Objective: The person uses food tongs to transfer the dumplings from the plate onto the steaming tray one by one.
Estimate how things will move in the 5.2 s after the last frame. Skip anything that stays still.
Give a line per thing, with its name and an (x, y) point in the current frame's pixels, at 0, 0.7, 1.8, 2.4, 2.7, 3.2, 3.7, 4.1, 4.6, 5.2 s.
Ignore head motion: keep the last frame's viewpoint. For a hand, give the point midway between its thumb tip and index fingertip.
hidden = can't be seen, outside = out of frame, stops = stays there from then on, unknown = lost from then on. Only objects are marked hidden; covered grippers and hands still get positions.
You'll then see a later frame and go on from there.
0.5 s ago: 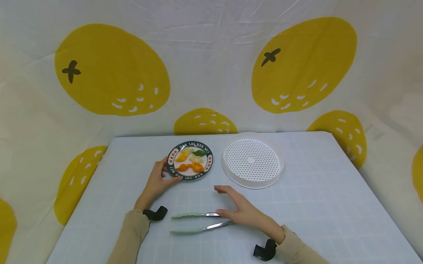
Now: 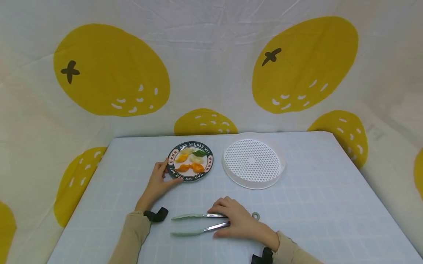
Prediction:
metal tongs with green tips: (214, 221) (215, 221) (223, 179) (228, 177) (228, 178) (227, 179) (228, 177) (230, 175) (233, 172) (244, 164)
orange dumpling: (197, 168) (197, 168) (197, 168) (197, 168) (197, 168) (197, 168) (198, 168) (199, 166) (201, 162) (211, 152)
right hand: (209, 226) (209, 225) (220, 182) (223, 179) (223, 180) (222, 182) (223, 179) (225, 177) (229, 174) (241, 165)

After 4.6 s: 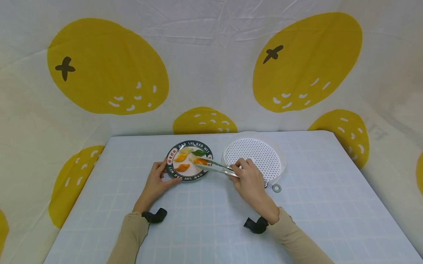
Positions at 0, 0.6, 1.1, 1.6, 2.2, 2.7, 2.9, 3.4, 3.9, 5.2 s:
metal tongs with green tips: (233, 172) (244, 163) (265, 158) (277, 154) (282, 157) (283, 157) (283, 156) (282, 154) (266, 149) (218, 165)
orange dumpling: (200, 161) (211, 152) (232, 141) (248, 138) (254, 142) stops
right hand: (229, 174) (242, 165) (264, 157) (277, 154) (282, 157) (282, 159) (282, 159) (281, 155) (264, 149) (213, 168)

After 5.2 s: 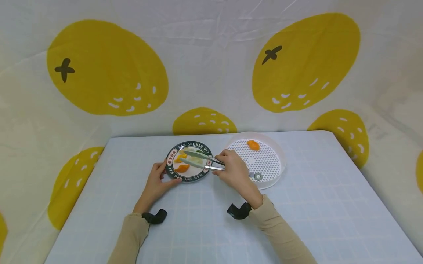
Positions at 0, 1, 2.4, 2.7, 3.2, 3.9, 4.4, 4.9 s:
metal tongs with green tips: (218, 165) (214, 175) (228, 162) (235, 157) (251, 152) (272, 152) (272, 156) (272, 157)
orange dumpling: (182, 168) (182, 168) (194, 153) (203, 146) (219, 139) (239, 139) (240, 147) (240, 149)
right hand: (213, 168) (209, 176) (223, 164) (233, 159) (250, 153) (270, 153) (271, 158) (270, 159)

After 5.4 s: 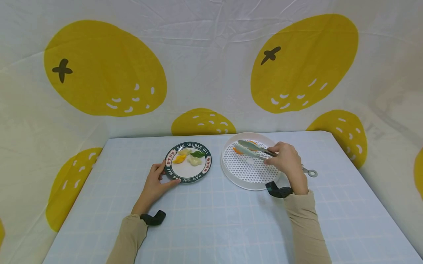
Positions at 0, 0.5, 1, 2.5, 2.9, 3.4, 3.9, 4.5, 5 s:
metal tongs with green tips: (270, 155) (256, 150) (238, 158) (224, 169) (224, 168) (229, 163) (245, 160) (267, 162) (272, 166)
white dumpling: (194, 160) (194, 160) (194, 160) (194, 160) (193, 160) (197, 154) (210, 150) (231, 150) (237, 157)
right hand: (267, 156) (254, 152) (233, 158) (220, 170) (220, 170) (225, 165) (241, 162) (265, 163) (268, 168)

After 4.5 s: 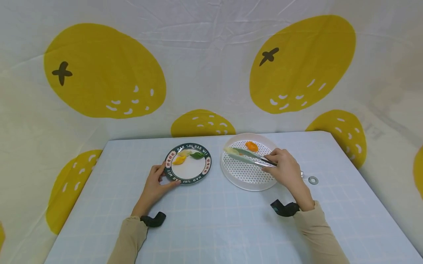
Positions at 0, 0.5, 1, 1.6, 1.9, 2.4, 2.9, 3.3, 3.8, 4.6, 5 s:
metal tongs with green tips: (266, 162) (272, 166) (272, 167) (266, 159) (255, 152) (238, 151) (226, 156) (226, 158) (224, 159) (229, 155) (235, 152)
white dumpling: (231, 150) (236, 158) stops
green dumpling: (197, 155) (197, 155) (197, 155) (197, 155) (197, 155) (197, 155) (197, 155) (197, 155) (197, 155) (199, 151) (202, 147)
right hand: (265, 163) (268, 168) (268, 168) (262, 159) (252, 153) (232, 151) (222, 160) (221, 160) (221, 161) (223, 157) (231, 153)

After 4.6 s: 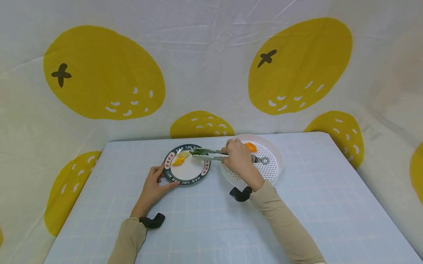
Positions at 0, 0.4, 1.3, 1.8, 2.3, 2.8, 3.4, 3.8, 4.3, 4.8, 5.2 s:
metal tongs with green tips: (227, 155) (234, 153) (285, 157) (298, 163) (296, 165) (298, 163) (292, 156) (274, 145) (247, 139) (224, 140) (214, 149)
green dumpling: (198, 152) (200, 148) (248, 148) (263, 156) stops
right hand: (222, 158) (230, 154) (279, 157) (291, 165) (291, 168) (293, 166) (285, 155) (267, 145) (241, 139) (217, 142) (207, 150)

